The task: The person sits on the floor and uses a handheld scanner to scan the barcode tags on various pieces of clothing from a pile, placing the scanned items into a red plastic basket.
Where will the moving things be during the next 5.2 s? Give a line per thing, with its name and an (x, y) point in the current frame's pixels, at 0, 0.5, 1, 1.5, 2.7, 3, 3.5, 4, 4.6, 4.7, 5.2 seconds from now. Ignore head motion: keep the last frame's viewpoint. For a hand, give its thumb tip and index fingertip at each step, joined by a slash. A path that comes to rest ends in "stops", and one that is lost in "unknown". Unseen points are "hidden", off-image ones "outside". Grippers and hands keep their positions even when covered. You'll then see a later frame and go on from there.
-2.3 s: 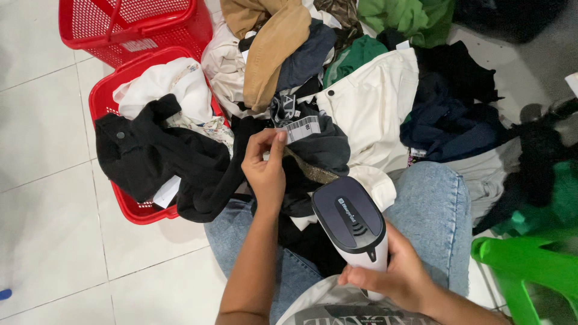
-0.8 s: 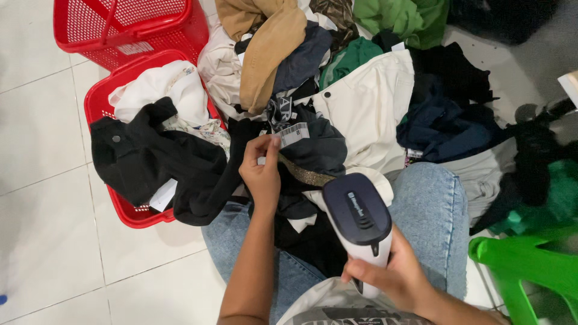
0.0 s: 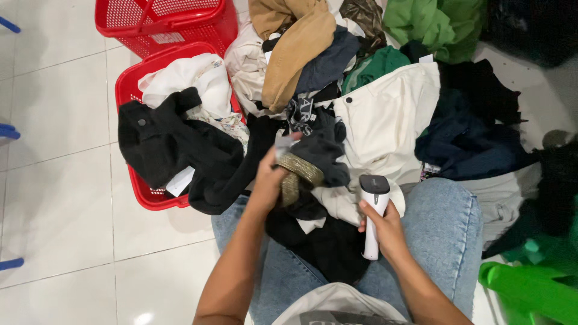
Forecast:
handheld barcode scanner: (374, 206) (366, 207) (366, 208) (364, 207) stops
dark gray leggings with gold waistband: (312, 162) (189, 117) (192, 109) (198, 117) (178, 84) stops
black buttoned garment: (181, 152) (181, 152) (181, 152) (181, 152) (181, 152) (182, 152) (173, 137) (176, 129) (185, 118) stops
dark gray leggings with lettered waistband: (303, 114) (303, 114) (303, 114) (303, 114) (303, 114) (303, 114) (303, 114) (303, 114) (303, 114) (323, 135) (305, 130)
left hand: (291, 172)/(292, 142) (161, 103)/(117, 113) (304, 155)/(301, 134) (189, 124)/(190, 116) (289, 176)/(290, 161) (266, 175)/(273, 166) (130, 146)/(106, 123) (235, 134)/(219, 103) (314, 117)/(303, 110) (315, 130)/(300, 122) (323, 144)/(322, 139)
right hand: (361, 206)/(368, 208) (352, 207)/(362, 210) (351, 208)/(360, 209) (349, 209)/(359, 210) (349, 209)/(358, 210) (349, 209)/(357, 209) (351, 212)/(356, 208) (348, 209)/(357, 210) stops

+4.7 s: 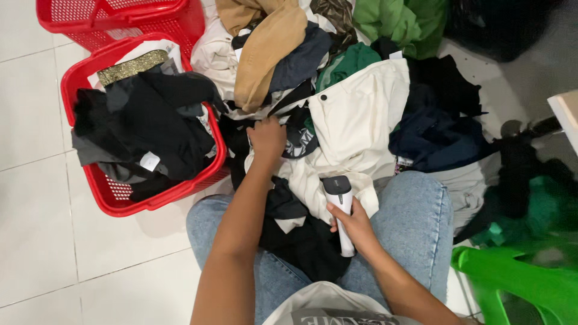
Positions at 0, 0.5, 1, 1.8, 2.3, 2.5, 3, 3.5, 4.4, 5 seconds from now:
handheld barcode scanner: (340, 205) (340, 203) (339, 202) (339, 207) (342, 206) (342, 205) (343, 205) (342, 213) (371, 211) (366, 210)
dark gray leggings with lettered waistband: (298, 135) (278, 132) (287, 135) (288, 137) (289, 138) (289, 138) (289, 139) (297, 176) (346, 252) (219, 191)
left hand: (290, 129)/(274, 122) (299, 143)/(297, 138) (295, 160)/(301, 149) (295, 154)/(288, 154) (293, 153)/(286, 153) (294, 152)/(287, 153) (295, 153)/(289, 152) (311, 202)/(318, 206) (348, 266)/(339, 199) (204, 179)/(203, 163)
right hand: (327, 208)/(335, 209) (326, 207)/(334, 207) (329, 213)/(334, 210) (332, 232)/(334, 212) (335, 231)/(338, 212) (334, 231)/(338, 212) (334, 229)/(338, 209) (336, 245)/(333, 209) (402, 231)/(363, 230) (398, 219)/(357, 207)

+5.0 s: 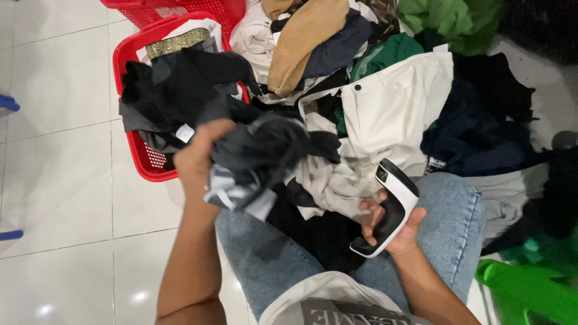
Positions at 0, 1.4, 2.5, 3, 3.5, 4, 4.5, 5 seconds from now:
handheld barcode scanner: (393, 206) (380, 196) (369, 204) (358, 183) (354, 174) (352, 178) (342, 175) (355, 181)
dark gray leggings with lettered waistband: (257, 158) (145, 120) (167, 129) stops
white trousers with black button: (396, 108) (396, 108) (396, 108) (396, 108) (396, 108) (402, 112) (316, 126) (300, 131)
left hand: (240, 151)/(240, 136) (88, 134)/(86, 119) unknown
right hand: (427, 218)/(384, 201) (405, 198)/(372, 188) (373, 184)/(360, 191) (340, 188)/(350, 189) (336, 186)/(351, 178) (336, 187)/(349, 179) (328, 190)/(346, 175) (339, 179)/(346, 180)

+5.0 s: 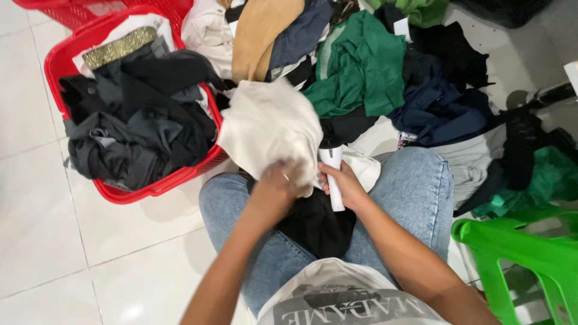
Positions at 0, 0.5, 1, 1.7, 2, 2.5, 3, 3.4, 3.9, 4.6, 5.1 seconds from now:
handheld barcode scanner: (332, 170) (334, 172) (333, 170) (329, 155) (343, 151) (337, 158) (320, 194) (322, 201) stops
white trousers with black button: (271, 129) (279, 129) (279, 128) (280, 124) (279, 125) (283, 124) stops
left hand: (293, 199)/(306, 189) (278, 181)/(278, 172) (283, 172)/(271, 154) (298, 181)/(305, 169) (308, 176)/(305, 165) (280, 144)/(278, 138) (276, 138)/(274, 131) stops
right hand: (317, 171)/(324, 170) (318, 169)/(324, 171) (316, 170)/(323, 173) (312, 183)/(327, 162) (321, 177)/(337, 158) (320, 178)/(331, 165) (313, 218)/(317, 191) (307, 230)/(317, 200) stops

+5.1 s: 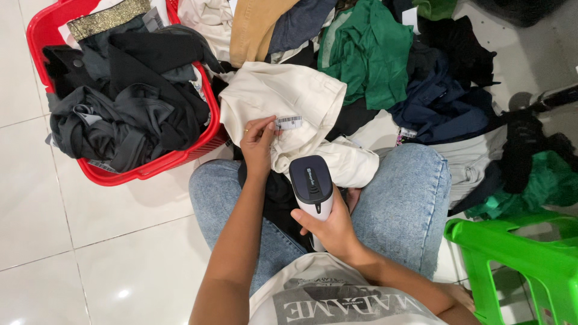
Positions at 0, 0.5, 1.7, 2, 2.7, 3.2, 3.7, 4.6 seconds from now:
handheld barcode scanner: (312, 190) (313, 191) (327, 174) (326, 176) (327, 177) (322, 177) stops
white trousers with black button: (281, 107) (281, 107) (286, 112) (285, 114) (99, 74) (104, 76) (100, 89) (95, 78)
left hand: (275, 125)/(273, 117) (274, 124)/(273, 116) (291, 137)/(279, 82) (279, 121)/(265, 100) (60, 73)/(18, 78) (119, 85)/(78, 84) (235, 88)/(229, 61) (35, 55)/(10, 49)
right hand: (297, 217)/(310, 189) (297, 216)/(309, 194) (312, 175)/(322, 170) (317, 166)/(322, 171) (319, 165)/(323, 169) (312, 164)/(319, 170) (313, 165)/(320, 173) (311, 164)/(315, 167)

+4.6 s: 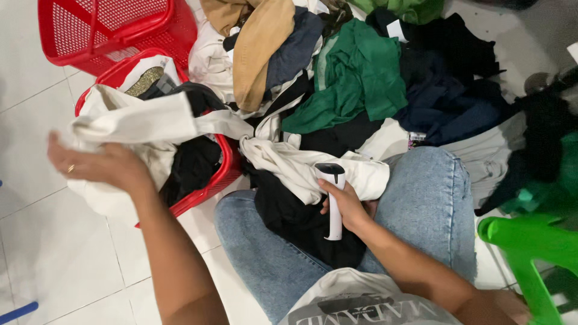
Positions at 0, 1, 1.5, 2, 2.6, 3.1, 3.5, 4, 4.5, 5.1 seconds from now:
handheld barcode scanner: (332, 193) (335, 194) (334, 195) (341, 188) (365, 175) (352, 183) (326, 196) (326, 202) stops
white trousers with black button: (126, 144) (126, 133) (136, 150) (137, 156) stops
crumpled white garment: (298, 168) (298, 168) (298, 168) (290, 165) (272, 114) (282, 154) (289, 157) (287, 160) stops
left hand: (81, 138)/(64, 137) (107, 109)/(65, 86) (150, 156)/(138, 139) (315, 195)/(311, 159) (250, 149)/(241, 142) (268, 195)/(270, 186) (294, 173)/(286, 155) (269, 144)/(264, 132) (280, 143)/(272, 146) (285, 137)/(284, 118)
right hand: (320, 186)/(326, 188) (319, 185)/(329, 190) (321, 185)/(330, 192) (335, 173)/(338, 183) (382, 157)/(362, 165) (361, 163)/(346, 172) (316, 198)/(319, 196) (313, 203)/(316, 202) stops

